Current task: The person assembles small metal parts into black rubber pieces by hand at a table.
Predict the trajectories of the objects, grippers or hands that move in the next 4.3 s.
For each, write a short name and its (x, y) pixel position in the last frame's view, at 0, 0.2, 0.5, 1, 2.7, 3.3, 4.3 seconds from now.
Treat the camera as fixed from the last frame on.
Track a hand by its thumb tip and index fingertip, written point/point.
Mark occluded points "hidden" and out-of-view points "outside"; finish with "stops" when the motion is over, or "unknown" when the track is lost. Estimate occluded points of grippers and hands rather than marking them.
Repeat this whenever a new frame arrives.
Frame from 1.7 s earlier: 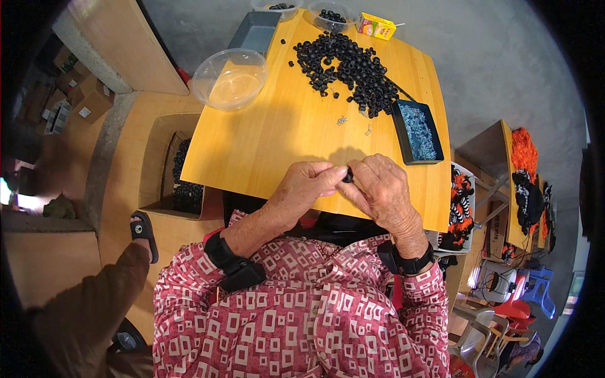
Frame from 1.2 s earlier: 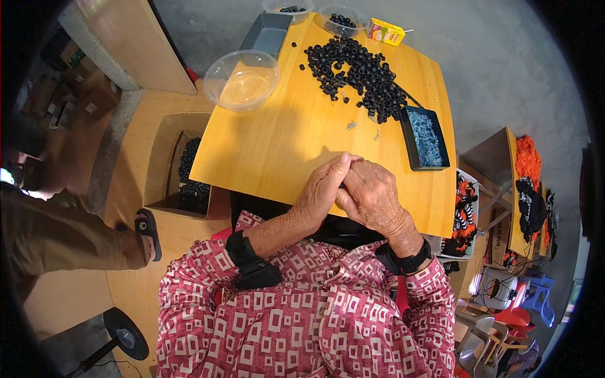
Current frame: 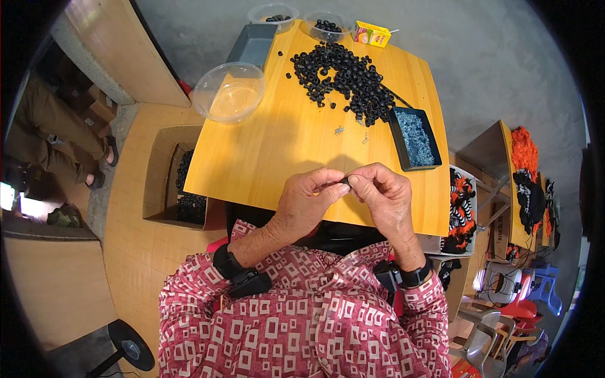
black round rubber cap: (345, 181) (343, 178) (348, 181) (352, 196) (356, 207) (339, 191) (345, 190)
left hand: (341, 189)/(344, 183) (340, 186)/(344, 180) (339, 185)/(346, 183) (347, 198)/(348, 202) (351, 205)/(354, 206) (338, 188)/(339, 190) (341, 193)/(345, 189)
right hand: (351, 181)/(349, 183) (351, 182)/(354, 176) (347, 192)/(357, 177) (351, 204)/(363, 198) (354, 214)/(368, 204) (385, 170)/(385, 161) (380, 173)/(384, 167)

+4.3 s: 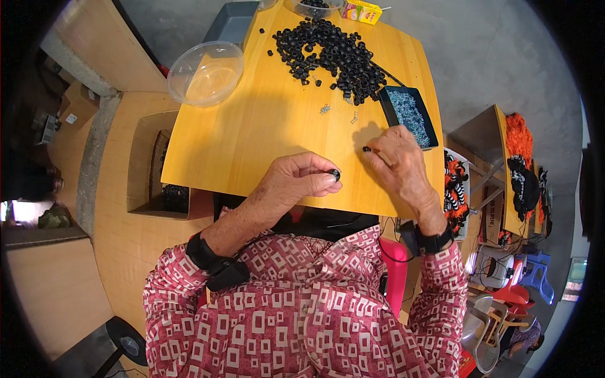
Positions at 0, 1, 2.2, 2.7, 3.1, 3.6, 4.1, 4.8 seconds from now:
black round rubber cap: (335, 175) (338, 177) (345, 188) (343, 186) (342, 187) (336, 179) stops
small black insert: (367, 149) (359, 180) (355, 185) (348, 184) hidden hidden hidden hidden
left hand: (330, 177)/(334, 173) (332, 180)/(339, 172) (340, 188)/(349, 185) (338, 189)/(347, 185) (336, 190)/(344, 186) (330, 178)/(337, 178) stops
right hand: (372, 155)/(376, 149) (359, 188)/(364, 177) (358, 194)/(359, 183) (353, 195)/(352, 180) (349, 195)/(346, 176) (338, 192)/(344, 162) (334, 189)/(342, 167) (343, 181)/(341, 165)

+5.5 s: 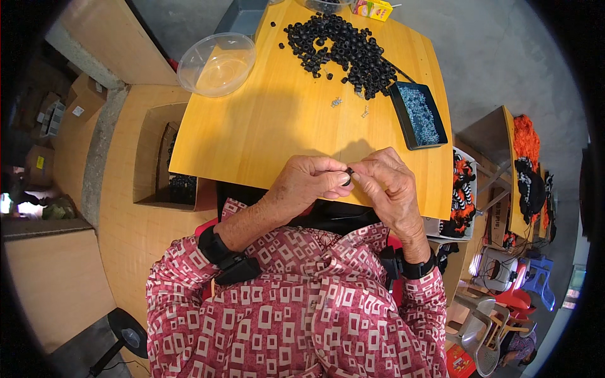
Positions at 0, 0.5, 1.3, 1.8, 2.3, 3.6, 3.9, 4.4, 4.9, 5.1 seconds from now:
black round rubber cap: (347, 179) (348, 176) (346, 176) (342, 172) (347, 171) hidden hidden (329, 175) (332, 177) (342, 169)
left hand: (344, 175)/(347, 176) (345, 177)/(347, 181) (343, 174)/(344, 178) (340, 168)/(342, 169) (340, 175)/(341, 174) (334, 171)/(336, 145) (335, 168)/(333, 140) (336, 145)/(347, 144) (331, 144)/(347, 141) (331, 149)/(340, 150)
right hand: (358, 177)/(355, 166) (347, 190)/(354, 165) (343, 186)/(350, 159) (343, 181)/(352, 163) (340, 183)/(350, 163) (333, 178)/(342, 161) (335, 177)/(347, 168) (325, 176)/(338, 173) (327, 177)/(341, 177) (339, 170)/(354, 174)

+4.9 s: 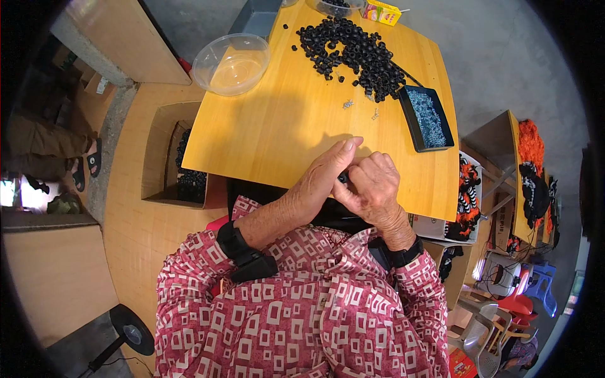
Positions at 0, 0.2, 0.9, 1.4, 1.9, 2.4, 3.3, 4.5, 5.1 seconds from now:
black round rubber cap: (344, 177) (354, 170) (354, 170) (354, 170) (336, 164) (366, 160) (174, 99) hidden hidden
left hand: (344, 144)/(359, 143) (344, 149)/(351, 152) (343, 135)/(368, 150) (332, 135)/(346, 141) (333, 169)/(339, 154) (343, 154)/(353, 154) (173, 110)/(171, 96) (295, 149)/(303, 145) (324, 134)/(329, 129)
right hand: (339, 177)/(353, 178) (350, 170)/(366, 174) (328, 186)/(338, 178) (349, 170)/(366, 177) (334, 171)/(349, 169) (357, 161)/(376, 166) (379, 156)/(386, 156) (344, 83)/(349, 83) (336, 142)/(340, 136)

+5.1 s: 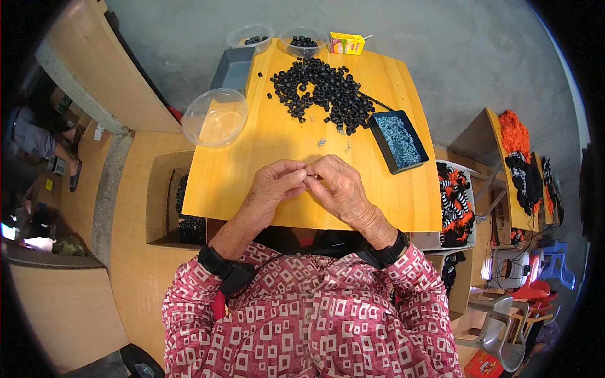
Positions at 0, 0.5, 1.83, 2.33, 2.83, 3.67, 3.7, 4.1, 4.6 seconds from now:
black round rubber cap: hidden hidden hidden hidden hidden (332, 141) (325, 148) (317, 163) (307, 180)
left hand: (301, 172)/(305, 167) (301, 176)/(305, 174) (309, 180)/(314, 180) (305, 179)/(310, 177) (309, 180)/(315, 180) (306, 175)/(312, 174) (305, 172)/(310, 171) (310, 184)/(312, 178) (307, 183)/(310, 176)
right hand: (312, 178)/(314, 172) (310, 188)/(316, 182) (301, 117)/(303, 112) (338, 105)/(340, 102) (379, 108)/(378, 106) (345, 140)/(345, 130) (335, 152)/(336, 142) (320, 193)/(324, 186) (335, 139)/(330, 133)

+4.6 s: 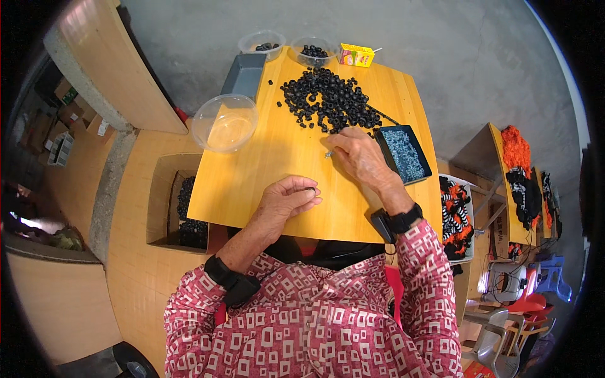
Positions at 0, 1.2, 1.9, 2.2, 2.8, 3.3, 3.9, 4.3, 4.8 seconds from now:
black round rubber cap: (311, 190) (310, 186) (309, 184) (309, 185) (327, 193) (337, 198) (333, 198) (332, 196) (329, 196)
left hand: (310, 193)/(313, 186) (306, 184)/(311, 181) (304, 183)/(311, 178) (303, 183)/(311, 179) (319, 186)/(328, 189) (329, 193)/(339, 193) (324, 190)/(336, 191) (323, 194)/(333, 191) (319, 192)/(328, 190)
right hand: (340, 150)/(335, 144) (363, 157)/(365, 154) (351, 163)/(352, 159) (361, 163)/(357, 154) (346, 196)/(345, 188) (348, 203)/(348, 195) (346, 205)/(347, 197) (350, 200)/(351, 194) (346, 203)/(348, 199)

